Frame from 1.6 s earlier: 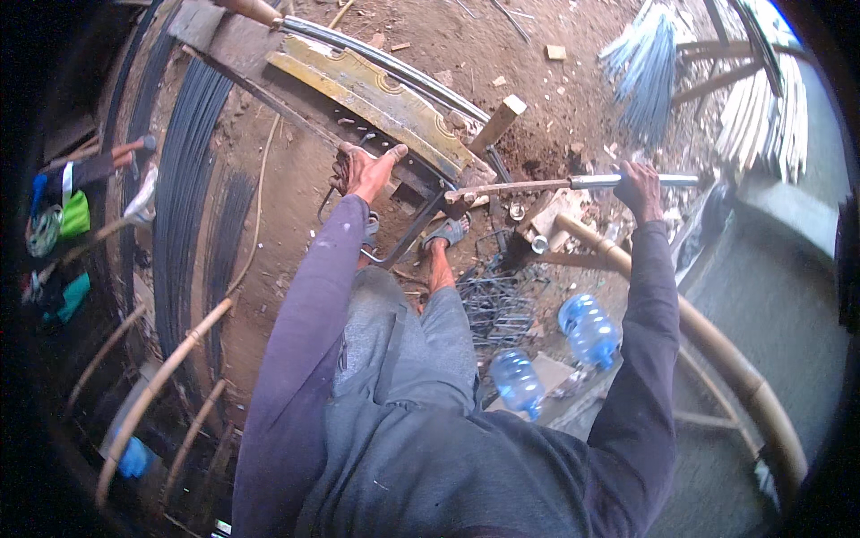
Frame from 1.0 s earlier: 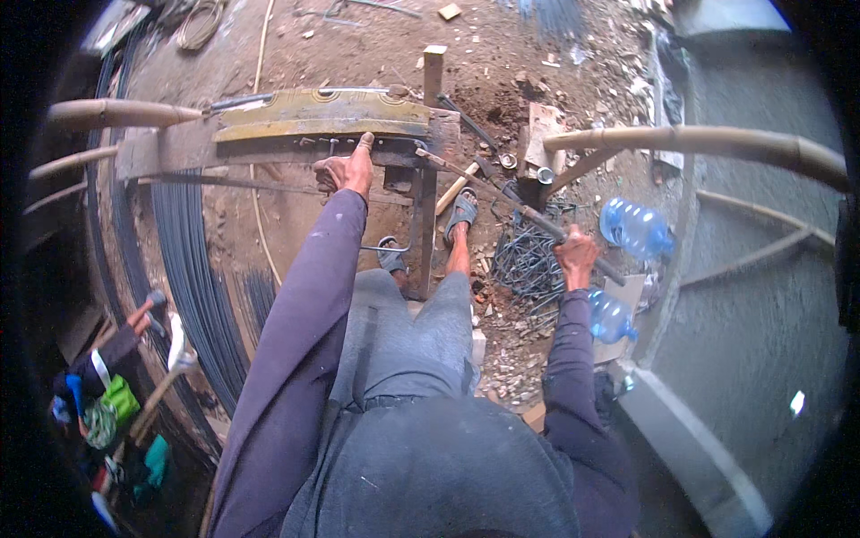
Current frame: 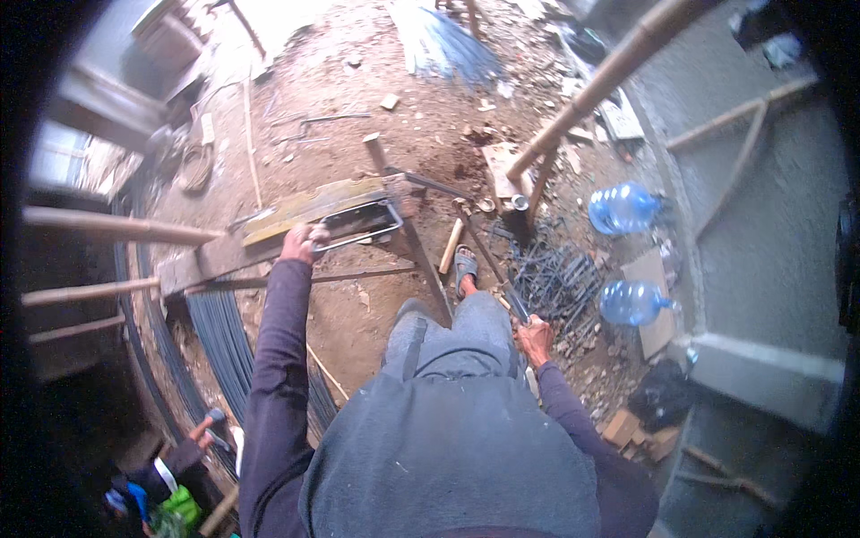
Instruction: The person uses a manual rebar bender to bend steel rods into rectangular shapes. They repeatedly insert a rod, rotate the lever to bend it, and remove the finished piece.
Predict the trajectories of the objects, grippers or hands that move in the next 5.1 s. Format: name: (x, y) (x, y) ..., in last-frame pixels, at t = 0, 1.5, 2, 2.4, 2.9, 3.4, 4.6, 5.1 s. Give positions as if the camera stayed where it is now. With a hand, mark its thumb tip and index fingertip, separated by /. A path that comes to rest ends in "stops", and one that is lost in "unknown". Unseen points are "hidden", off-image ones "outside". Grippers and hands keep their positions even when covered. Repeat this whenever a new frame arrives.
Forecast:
long steel rebar bending lever: (508, 288) (584, 234) (529, 371) (535, 355) (542, 334) (549, 310) (522, 331) (520, 292)
steel rebar rod: (360, 225) (442, 198) (583, 271) hidden hidden hidden hidden hidden
steel rebar rod: hidden hidden hidden hidden (376, 170) (362, 152) (287, 231) (284, 237)
left hand: (307, 225)/(314, 227) (383, 188)/(387, 198) (572, 290)/(565, 278) (452, 187)/(449, 189) (399, 164)/(395, 165) (354, 151)/(342, 149) (284, 235)/(279, 232) (270, 245)/(274, 238)
right hand: (515, 323)/(524, 326) (558, 289)/(559, 298) (523, 385)/(526, 385) (517, 408)/(520, 409) (543, 364)/(543, 372) (550, 329)/(554, 334) (524, 355)/(534, 356) (524, 334)/(531, 337)

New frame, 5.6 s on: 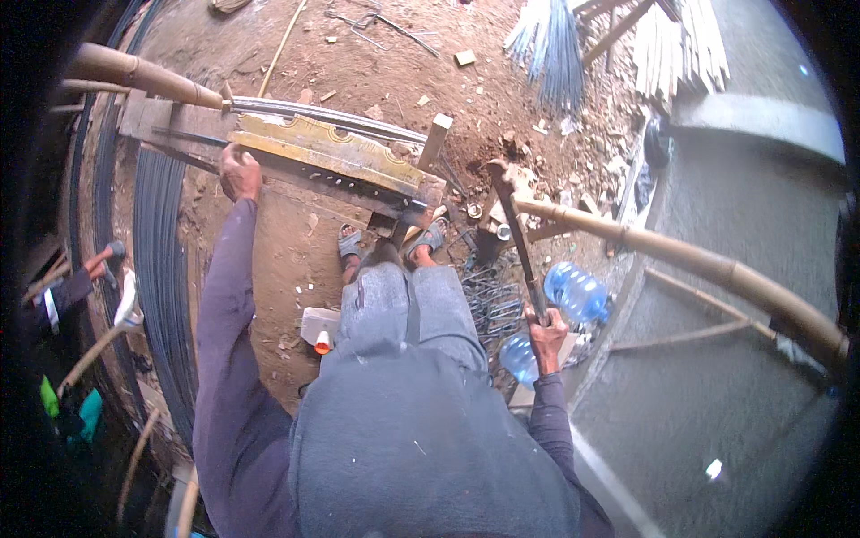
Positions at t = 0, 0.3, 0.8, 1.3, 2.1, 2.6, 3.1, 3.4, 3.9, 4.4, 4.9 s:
long steel rebar bending lever: (531, 276) (532, 239) (523, 247) (525, 177) (495, 131) (503, 149) (499, 150) (500, 151) (503, 166) (493, 245) (431, 296)
steel rebar rod: (293, 167) (293, 176) (294, 177) (295, 177) (294, 180) (292, 180) (279, 181) (279, 178) (275, 187) (281, 175) (290, 153)
left hand: (245, 151)/(239, 145) (228, 144)/(228, 157) (224, 146)/(224, 146) (222, 146)/(218, 145) (231, 150)/(226, 154) (230, 153)/(223, 153) (216, 153)/(211, 152) (222, 150)/(214, 154) (220, 161)/(212, 156) (219, 148)/(221, 147) (231, 141)/(229, 136)
right hand: (529, 314)/(540, 318) (564, 262)/(574, 259) (553, 272)/(563, 269) (568, 175)/(570, 174) (520, 87)/(517, 86) (530, 112)/(527, 112) (529, 116)/(529, 114) (529, 119)/(528, 116) (526, 134)/(535, 133) (529, 240)/(536, 247) (438, 327)/(445, 333)

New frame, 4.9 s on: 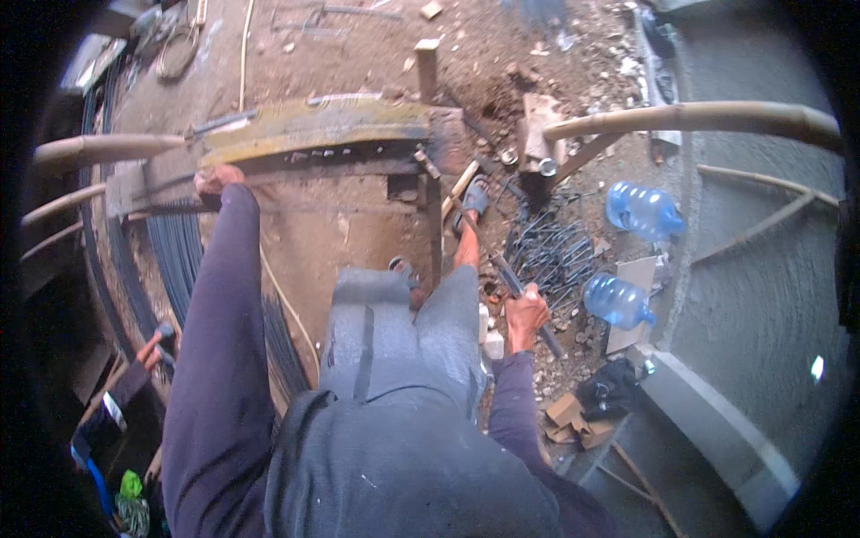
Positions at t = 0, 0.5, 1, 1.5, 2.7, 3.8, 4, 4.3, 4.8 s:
long steel rebar bending lever: (494, 258) (537, 247) (579, 176) (640, 141) (587, 113) (570, 125) (568, 128) (570, 129) (561, 133)
steel rebar rod: (279, 161) (274, 165) (288, 160) hidden (427, 152) (434, 150) stops
left hand: (211, 175)/(209, 172) (368, 177)/(354, 177) (419, 157)/(411, 157) unknown
right hand: (514, 292)/(523, 296) (557, 284)/(563, 289) (590, 220)/(596, 223) (629, 193)/(623, 194) (600, 166)/(596, 151) (585, 163)/(587, 157) (582, 163)/(582, 158) (582, 160)/(586, 161) (571, 160)/(584, 165)

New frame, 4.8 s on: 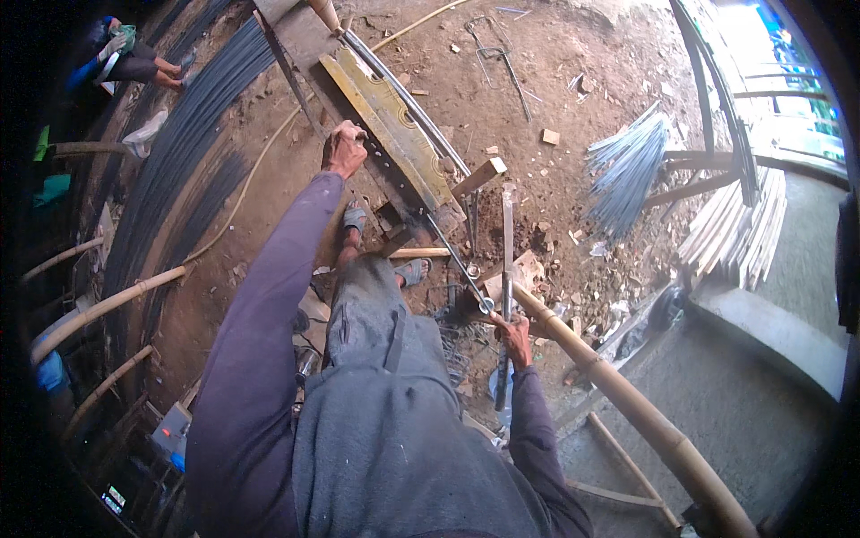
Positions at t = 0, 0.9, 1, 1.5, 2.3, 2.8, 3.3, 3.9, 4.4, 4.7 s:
long steel rebar bending lever: (507, 293) (551, 251) (548, 235) (530, 196) (529, 200) (529, 204) (529, 222) (517, 248) (485, 295) (486, 293)
steel rebar rod: (431, 221) (445, 244) (445, 246) (446, 241) (444, 241) (443, 241) (444, 244) (411, 231) (416, 240) (417, 238)
left hand: (359, 139)/(362, 136) (369, 146)/(361, 143) (372, 143)/(362, 141) (367, 140)/(363, 135) (364, 143)/(360, 137) (365, 140)/(358, 138) (366, 145)/(361, 141) (359, 144)/(355, 137) (371, 140)/(364, 126) (374, 335)/(375, 341)
right hand: (494, 313)/(498, 324) (560, 268)/(569, 269) (572, 240)/(578, 241) (561, 191)/(561, 186) (561, 191)/(560, 187) (559, 198)/(558, 193) (572, 224)/(577, 222) (566, 266)/(567, 262) (506, 345)/(508, 345) (512, 340)/(519, 339)

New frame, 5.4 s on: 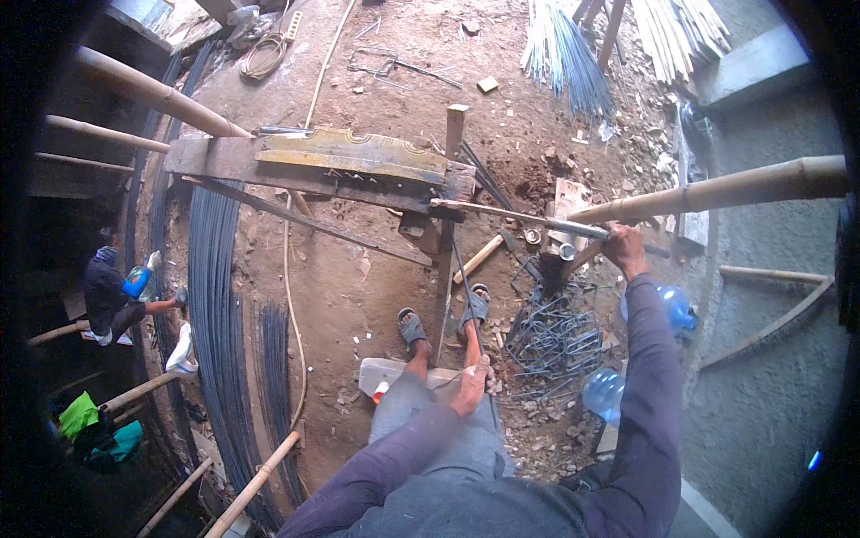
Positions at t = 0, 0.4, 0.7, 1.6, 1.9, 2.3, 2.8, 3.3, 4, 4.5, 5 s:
long steel rebar bending lever: (552, 223) (552, 231) (538, 264) (520, 288) (532, 280) (518, 255) (533, 222) (610, 217) (581, 149) (580, 144) (559, 154)
steel rebar rod: (453, 235) (453, 237) (440, 226) (433, 228) (439, 223) (440, 223) (369, 309) (307, 128) (369, 209) (422, 195) (437, 191)
left hand: (484, 357)/(487, 377) (474, 360)/(476, 381) (421, 361)/(419, 374) (380, 344)/(375, 358) (403, 359)/(406, 370) (403, 387)/(403, 385) (383, 266)/(386, 268) (463, 265)/(459, 263) (319, 236)/(308, 226) (347, 215)/(353, 218) (358, 203)/(361, 209)
right hand: (598, 233)/(610, 234) (602, 238)/(612, 245) (583, 290)/(590, 302) (545, 342)/(550, 340) (565, 335)/(574, 331) (525, 330)/(534, 332) (522, 294)/(528, 303) (594, 321)/(592, 295) (578, 250)/(579, 236) (591, 212)/(592, 221) (575, 212)/(576, 210)

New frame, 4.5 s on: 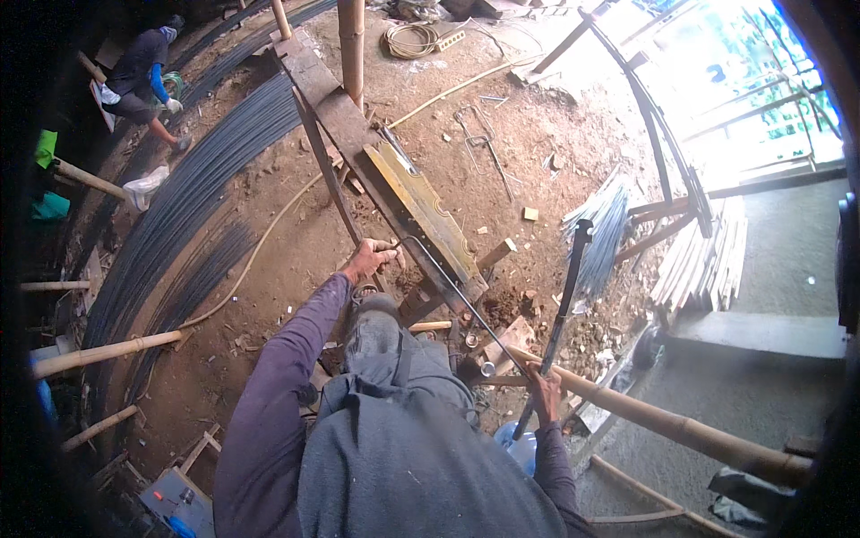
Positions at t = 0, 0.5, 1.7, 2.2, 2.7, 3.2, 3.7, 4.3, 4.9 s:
long steel rebar bending lever: (558, 325) (540, 316) (538, 286) (533, 269) (533, 280) (530, 291) (509, 345) (475, 371) (448, 378)
steel rebar rod: (450, 282) (455, 282) (455, 293) (454, 290) (451, 291) (443, 291) (440, 286) (441, 269) (437, 266)
left hand: (395, 252)/(395, 254) (403, 245)/(400, 249) (404, 246)/(391, 259) (406, 244)/(394, 257) (401, 245)/(386, 259) (400, 239)/(390, 253) (406, 238)/(394, 250) (384, 358)/(380, 364) (360, 343)/(350, 347)
right hand: (533, 365)/(529, 370) (522, 356)/(523, 354) (568, 274)/(571, 273) (563, 254)/(564, 252) (560, 270)/(562, 267) (577, 284)/(581, 282) (550, 369)/(551, 367) (481, 421)/(492, 421) (445, 425)/(453, 426)

